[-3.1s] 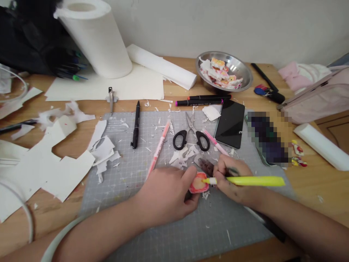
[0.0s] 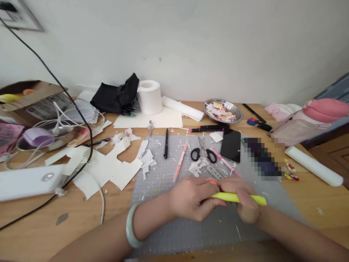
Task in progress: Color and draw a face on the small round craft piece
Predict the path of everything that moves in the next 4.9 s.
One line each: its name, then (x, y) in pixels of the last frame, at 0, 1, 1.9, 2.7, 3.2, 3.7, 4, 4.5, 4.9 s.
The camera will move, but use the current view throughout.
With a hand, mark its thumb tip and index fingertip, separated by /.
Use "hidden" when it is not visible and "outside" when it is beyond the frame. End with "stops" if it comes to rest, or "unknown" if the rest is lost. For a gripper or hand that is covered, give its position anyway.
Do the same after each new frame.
yellow highlighter: (238, 198) (150, 144) (148, 157) stops
black pen: (166, 143) (173, 140) (259, 196) (247, 194) (247, 193) (246, 190) (246, 190) (246, 191) (247, 195)
small round pink and yellow craft piece: (212, 182) (212, 182) (210, 193) stops
left hand: (224, 202)/(217, 202) (154, 160)/(153, 156) (211, 196)/(207, 187) (210, 192)/(204, 189) stops
right hand: (231, 194)/(230, 207) (180, 137)/(177, 134) (223, 188)/(226, 190) (214, 189)/(219, 189) (214, 189)/(220, 190) (215, 186)/(221, 188) (215, 186)/(221, 189) (215, 187)/(222, 189) (214, 191)/(222, 192)

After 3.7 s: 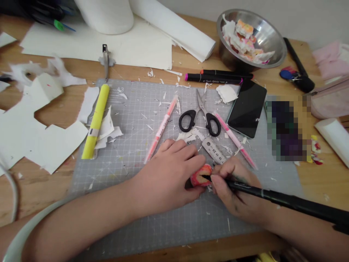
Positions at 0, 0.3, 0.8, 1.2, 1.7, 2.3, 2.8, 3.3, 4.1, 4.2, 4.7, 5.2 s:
black pen: (267, 195) (266, 193) (267, 197) (266, 203) (266, 205) (270, 197) (271, 196) (273, 188) (274, 192) (274, 189) (274, 192) (274, 192)
right hand: (212, 178)/(222, 184) (213, 178)/(223, 184) (212, 179)/(223, 185) (210, 184)/(222, 188) (209, 185)/(220, 188) (215, 180)/(225, 186) (216, 178)/(226, 185) (217, 175)/(226, 183) (215, 176)/(227, 184) stops

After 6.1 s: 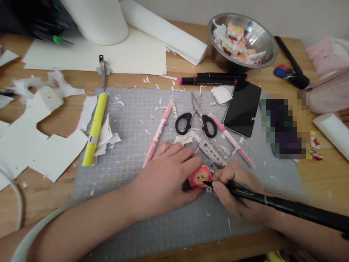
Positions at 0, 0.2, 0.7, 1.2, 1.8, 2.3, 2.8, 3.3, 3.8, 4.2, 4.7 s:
black pen: (267, 202) (267, 204) (292, 196) (218, 160) stops
right hand: (214, 183)/(225, 191) (213, 184)/(222, 190) (246, 179)/(248, 193) (253, 139)/(243, 133) (318, 146)/(312, 149) (307, 144)/(293, 137) (319, 147)/(299, 145) (314, 148)/(293, 146) (322, 144)/(298, 140) (308, 144)/(286, 140) (314, 143)/(293, 138)

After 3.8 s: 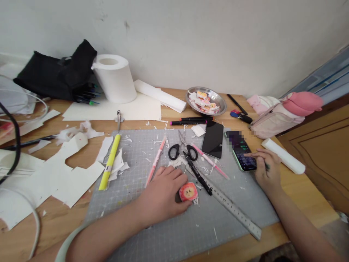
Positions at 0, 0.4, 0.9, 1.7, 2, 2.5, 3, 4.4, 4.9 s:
right hand: (257, 158)/(247, 156) (251, 158)/(242, 157) (254, 157)/(245, 156) (265, 156)/(254, 159) (264, 158)/(254, 160) (260, 156)/(248, 154) (264, 154)/(253, 154) (267, 154)/(256, 154) (255, 157)/(245, 157)

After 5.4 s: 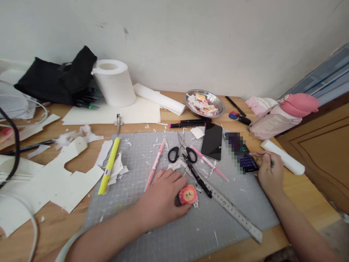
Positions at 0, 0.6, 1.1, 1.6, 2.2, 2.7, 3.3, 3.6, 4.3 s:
right hand: (265, 155)/(255, 155) (266, 155)/(256, 156) (268, 155)/(259, 155) (262, 156)/(253, 156) (267, 156)/(260, 158) (268, 157)/(259, 157) (263, 156)/(254, 156) (261, 155)/(252, 156) (255, 159)/(246, 157)

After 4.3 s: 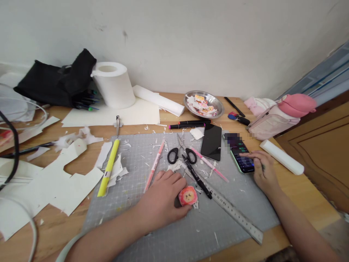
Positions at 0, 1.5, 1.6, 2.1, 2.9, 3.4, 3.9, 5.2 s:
right hand: (255, 159)/(245, 157) (268, 162)/(258, 165) (267, 162)/(257, 164) (262, 160)/(252, 161) (255, 161)/(244, 160) (270, 162)/(258, 165) (266, 158)/(258, 157) (262, 157)/(255, 156)

